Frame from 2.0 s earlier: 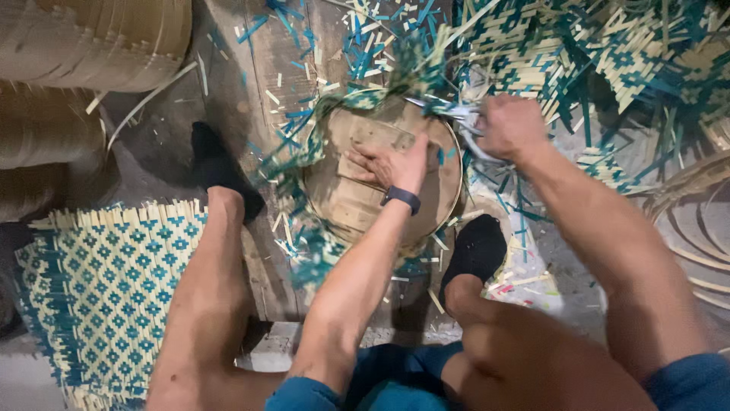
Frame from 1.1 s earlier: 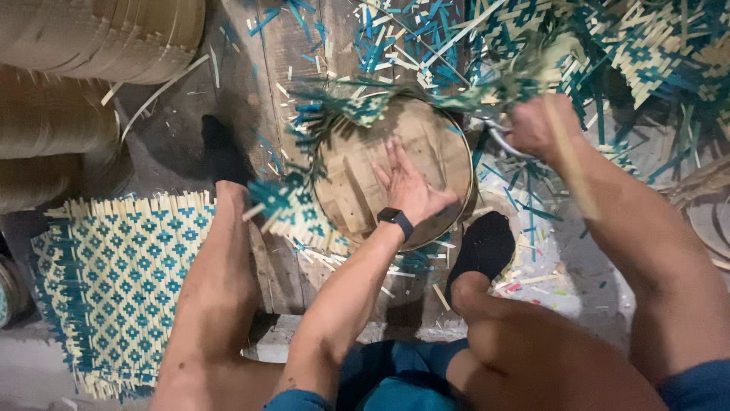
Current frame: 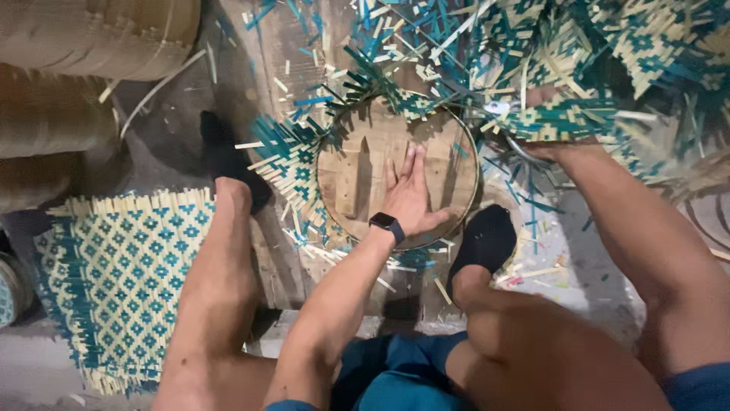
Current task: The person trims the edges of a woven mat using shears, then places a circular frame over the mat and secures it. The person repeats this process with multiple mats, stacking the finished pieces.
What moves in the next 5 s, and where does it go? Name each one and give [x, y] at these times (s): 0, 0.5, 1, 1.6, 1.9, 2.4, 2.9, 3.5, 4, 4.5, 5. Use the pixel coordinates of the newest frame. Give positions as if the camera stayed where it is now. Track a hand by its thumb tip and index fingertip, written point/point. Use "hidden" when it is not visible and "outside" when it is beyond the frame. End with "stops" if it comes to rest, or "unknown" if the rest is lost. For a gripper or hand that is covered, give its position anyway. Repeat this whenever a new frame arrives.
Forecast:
metal shears: [502, 114] [507, 124] [496, 124] [484, 123] [489, 124] [466, 113] [450, 111] [464, 114] [454, 108] [444, 102] [448, 108]
ragged woven edge trimming: [411, 103] [411, 103] [438, 103] [457, 90] [483, 77] [489, 57] [510, 65] [496, 83] [531, 106] [539, 103] [534, 97]
left hand: [447, 215]/[415, 147] [448, 210]/[416, 149] [441, 215]/[418, 154] [422, 229]/[432, 173] [412, 218]/[435, 174] [405, 230]/[429, 188] [374, 126]/[334, 165] [416, 132]/[343, 144] [436, 155]/[369, 127] [444, 173]/[381, 129] [451, 191]/[396, 132]
right hand: [506, 118]/[516, 116] [514, 134]/[523, 132] [489, 127]/[500, 125] [501, 117]/[509, 115] [502, 100]/[498, 103] [530, 89]/[512, 101] [480, 124]/[492, 103] [487, 121]/[499, 111] [490, 118]/[498, 109] [470, 120]/[478, 109] [473, 113]/[487, 98]

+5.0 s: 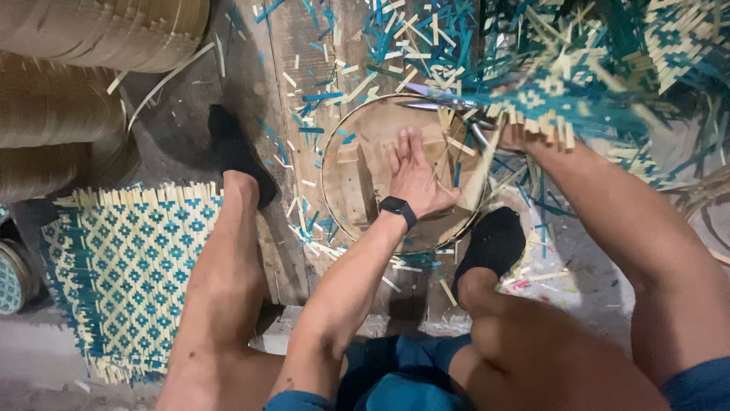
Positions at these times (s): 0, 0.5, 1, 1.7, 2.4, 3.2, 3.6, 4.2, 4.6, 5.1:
metal shears: [462, 105] [476, 106] [490, 106] [546, 97] [556, 105] [568, 115] stops
round wooden mold: [403, 175] [404, 172] [404, 173] [409, 178] [409, 178] [409, 178] [409, 178] [402, 178] [421, 134] [405, 128]
round woven bamboo tray: [403, 176] [404, 173] [404, 174] [409, 179] [409, 179] [409, 179] [409, 179] [402, 179] [420, 134] [405, 130]
ragged woven edge trimming: [553, 97] [562, 71] [595, 72] [614, 84] [617, 59] [655, 61] hidden hidden hidden hidden
left hand: [462, 190]/[408, 128] [455, 199]/[419, 131] [451, 220]/[434, 143] [452, 220]/[438, 146] [456, 223]/[442, 148] [446, 113]/[444, 100] [404, 91]/[392, 88] [325, 178]/[321, 188] [351, 177]/[351, 183] [367, 196]/[368, 199]
right hand: [487, 110]/[502, 96] [581, 41]/[608, 28] [510, 134]/[516, 126] [542, 82]/[550, 79] [603, 123]/[605, 126] [483, 170]/[490, 168] [515, 154]/[507, 160] [474, 194]/[476, 192] [497, 162]/[504, 156] [480, 170]/[486, 167]

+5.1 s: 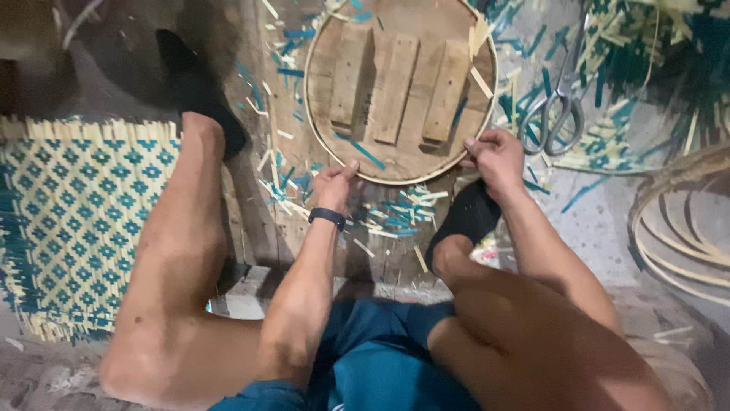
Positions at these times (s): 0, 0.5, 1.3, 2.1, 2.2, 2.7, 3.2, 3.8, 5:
round wooden mold: [400, 86] [427, 41] [454, 119] hidden hidden hidden [401, 81] stops
round woven bamboo tray: [400, 88] [386, 22] [259, 24] [406, 80] [406, 76] [412, 69] outside outside hidden
left hand: [349, 158]/[350, 162] [339, 133]/[314, 115] outside/[128, 36] [376, 90]/[359, 53] [467, 176]/[459, 126] [424, 194]/[438, 170] [293, 112]/[304, 96] outside [210, 204]/[175, 182]
right hand: [473, 141]/[480, 138] [442, 58]/[435, 37] [500, 122]/[463, 106] [493, 136]/[504, 154] [483, 149]/[494, 167] [537, 26]/outside [599, 61]/[618, 49] [519, 133]/[517, 130] [473, 123]/[456, 138]

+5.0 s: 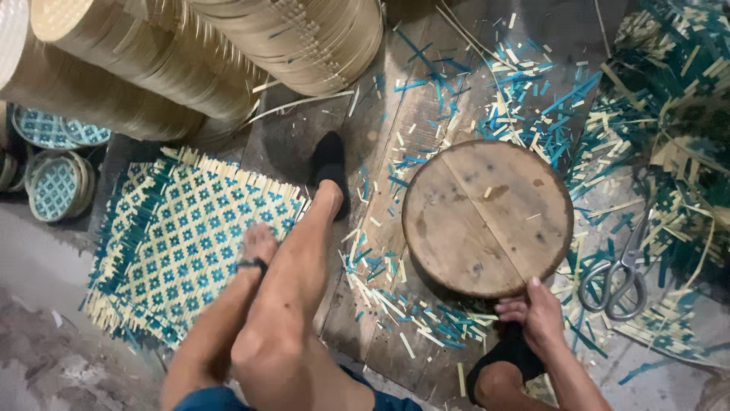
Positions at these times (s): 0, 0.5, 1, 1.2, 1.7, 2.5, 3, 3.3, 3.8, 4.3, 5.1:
square teal and cream woven mat: [203, 245] [181, 239] [206, 241] [209, 242] [166, 225] [471, 198] [494, 209] [487, 207] [494, 208] stops
thin bamboo hoop: hidden hidden hidden hidden hidden hidden hidden hidden hidden outside [589, 283]
left hand: [292, 251]/[278, 224] [224, 241]/[226, 228] [269, 276]/[238, 254] [276, 272]/[246, 253] [152, 250]/[148, 253] [358, 182]/[362, 183] [401, 197]/[397, 187] [401, 197]/[398, 188] [404, 193]/[389, 180] [385, 166]/[360, 146] [442, 179]/[465, 190]
right hand: [536, 278]/[516, 286] [529, 290]/[503, 297] [528, 305]/[506, 312] [527, 305]/[507, 312] [525, 301]/[505, 307] [581, 269]/[598, 254] [571, 278]/[639, 278] [526, 266]/[572, 251] outside outside outside

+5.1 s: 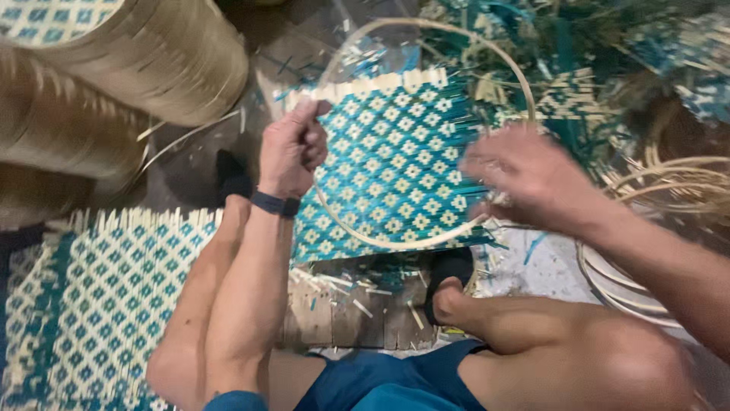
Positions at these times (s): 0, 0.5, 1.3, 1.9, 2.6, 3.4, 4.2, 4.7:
thin bamboo hoop: [422, 134] [391, 162] [390, 174] [388, 173] [406, 172] [423, 171] [417, 181] [419, 161]
left hand: [303, 100]/[325, 109] [316, 167]/[325, 181] [294, 161]/[308, 186] [287, 149]/[306, 172] [311, 125]/[324, 153] [306, 139]/[325, 155] [309, 111]/[331, 168] [323, 129]/[336, 161]
right hand: [473, 217]/[462, 165] [396, 131]/[392, 105] [322, 161]/[332, 114] [336, 112]/[373, 116] [341, 121]/[378, 115] [375, 105]/[403, 99] [344, 152]/[366, 137] [354, 131]/[393, 114]

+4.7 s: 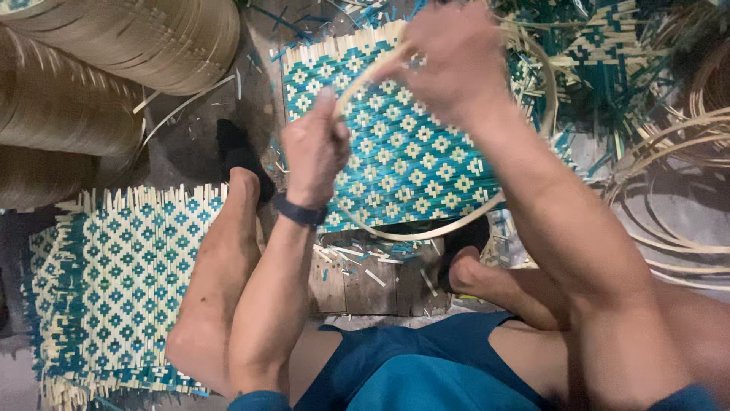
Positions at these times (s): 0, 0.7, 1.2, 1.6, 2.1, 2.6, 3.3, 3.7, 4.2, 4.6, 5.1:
thin bamboo hoop: [443, 131] [446, 124] [373, 81] [385, 115] [381, 116] [378, 79] [360, 86] [380, 126] [381, 133] [369, 120] [381, 142]
left hand: [327, 93]/[343, 132] [315, 108]/[333, 147] [225, 82]/[252, 120] [254, 89]/[271, 117] [245, 84]/[272, 103] [256, 116]/[275, 118] [240, 117]/[253, 132] [262, 119]/[275, 135] [260, 123]/[273, 137] [269, 140]/[275, 131] [308, 158]/[302, 155]
right hand: [365, 97]/[412, 74] [456, 14]/[474, 30] outside/[496, 20] [483, 24]/[473, 61] [494, 20]/[492, 64] [498, 37]/[468, 33] [471, 41]/[463, 10] [458, 54]/[449, 17] [448, 65]/[432, 42] [455, 108]/[451, 87] [453, 128]/[447, 114]

